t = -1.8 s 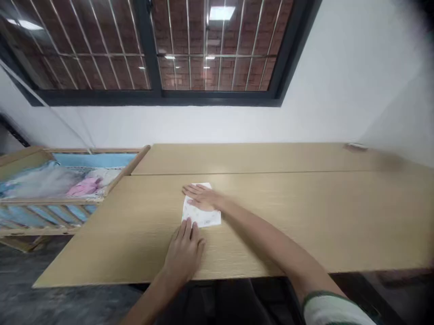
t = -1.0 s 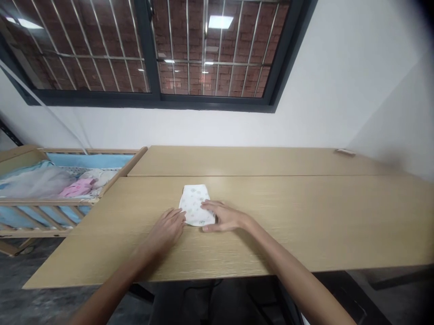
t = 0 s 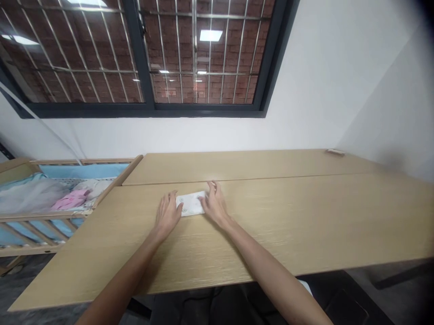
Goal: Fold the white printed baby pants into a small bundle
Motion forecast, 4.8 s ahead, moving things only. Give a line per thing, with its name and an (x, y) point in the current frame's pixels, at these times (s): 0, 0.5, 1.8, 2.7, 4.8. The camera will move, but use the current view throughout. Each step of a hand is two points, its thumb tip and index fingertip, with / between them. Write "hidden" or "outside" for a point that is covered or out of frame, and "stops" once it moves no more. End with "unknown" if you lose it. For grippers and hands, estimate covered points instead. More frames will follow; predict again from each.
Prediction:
white printed baby pants: (191, 204) (192, 202) (196, 204) (196, 202) outside
left hand: (181, 201)/(177, 191) (195, 206)/(188, 194) (189, 202)/(183, 193) (208, 227)/(208, 218) unknown
right hand: (201, 197)/(206, 182) (193, 206)/(190, 194) (193, 188)/(197, 181) (190, 215)/(180, 210) outside

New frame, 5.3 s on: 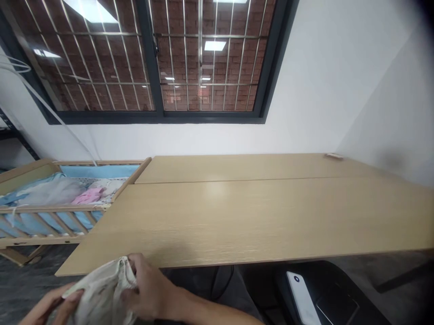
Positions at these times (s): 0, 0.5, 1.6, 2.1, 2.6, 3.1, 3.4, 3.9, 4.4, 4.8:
white printed baby pants: (102, 296) (153, 233) (200, 223) (203, 214) (202, 214) (192, 213) (187, 217) (183, 218) (183, 213) (183, 217)
right hand: (121, 300)/(120, 265) (187, 197)/(182, 189) (215, 192)/(210, 190) (217, 184)/(214, 181) (216, 186)/(218, 183) (203, 175)/(205, 171) (187, 179)/(187, 175) (170, 186)/(170, 181) (170, 236)/(160, 223) (181, 191)/(179, 184)

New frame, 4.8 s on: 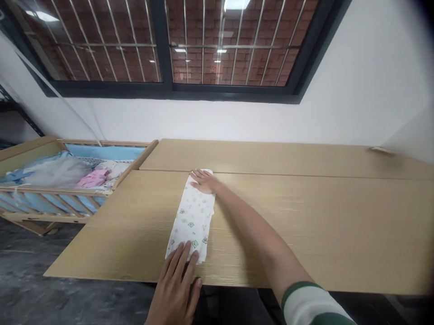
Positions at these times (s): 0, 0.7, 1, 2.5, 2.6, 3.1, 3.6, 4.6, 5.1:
white printed baby pants: (193, 217) (196, 220) (204, 238) (206, 204) (207, 206) (208, 207) (208, 201) (208, 188) (207, 192)
left hand: (194, 277)/(200, 252) (181, 278)/(189, 262) (180, 298)/(195, 293) (213, 244)/(206, 231) (212, 244)/(206, 227) (203, 237)/(203, 228) (195, 209)/(196, 209) (213, 195)/(208, 181) (206, 199)/(198, 184)
right hand: (191, 183)/(189, 174) (204, 251)/(199, 241) (226, 291)/(212, 285) (192, 226)/(182, 213) (195, 216)/(187, 203) (202, 193)/(198, 181) (221, 225)/(213, 208) (206, 199)/(202, 184) (212, 196)/(213, 183)

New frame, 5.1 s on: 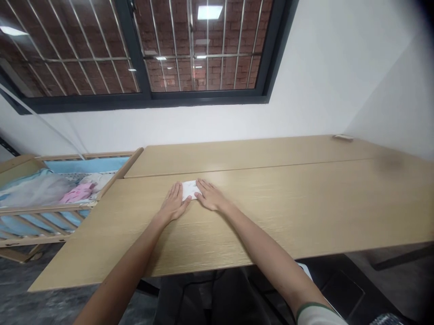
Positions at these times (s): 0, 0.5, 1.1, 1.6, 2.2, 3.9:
white printed baby pants: (191, 190) (189, 189) (193, 189) (197, 196) (194, 194) (160, 258)
left hand: (190, 196)/(182, 184) (190, 202)/(186, 187) (185, 192)/(183, 184) (195, 202)/(196, 197) (205, 221)/(208, 209) (158, 249)/(148, 259)
right hand: (194, 193)/(196, 181) (196, 200)/(193, 184) (199, 177)/(205, 167) (196, 180)/(193, 171) (191, 200)/(183, 196) (166, 240)/(168, 232)

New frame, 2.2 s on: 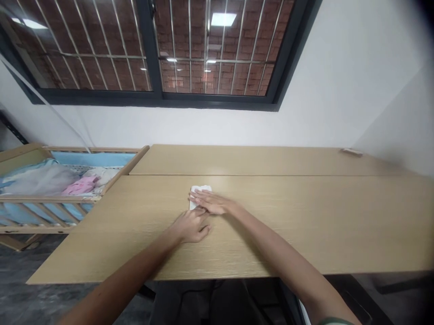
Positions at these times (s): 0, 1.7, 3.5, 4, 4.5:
white printed baby pants: (200, 198) (164, 263) (57, 313) (186, 226) (200, 228)
left hand: (209, 227)/(212, 215) (162, 253)/(151, 262) unknown
right hand: (196, 204)/(188, 199) (170, 244)/(172, 235) (138, 283)/(124, 280) (226, 171)/(221, 168) unknown

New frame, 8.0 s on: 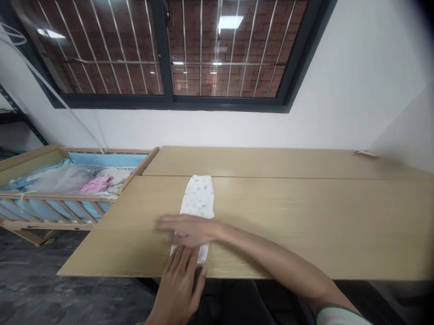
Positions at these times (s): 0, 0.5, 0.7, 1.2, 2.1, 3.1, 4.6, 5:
white printed baby pants: (195, 212) (194, 219) (195, 218) (200, 219) (210, 218) (206, 205) (206, 207) (207, 208)
left hand: (200, 268)/(202, 250) (202, 274)/(204, 249) (202, 275)/(204, 250) (199, 271)/(204, 251) (189, 240)/(196, 233) (208, 222)/(204, 217) (193, 228)/(197, 223) (197, 221)/(197, 223)
right hand: (169, 237)/(153, 225) (185, 209)/(179, 198) (189, 192)/(186, 183) (198, 186)/(194, 180) (229, 238)/(221, 238) (201, 202)/(196, 192) (209, 197)/(206, 194) (224, 230)/(214, 216)

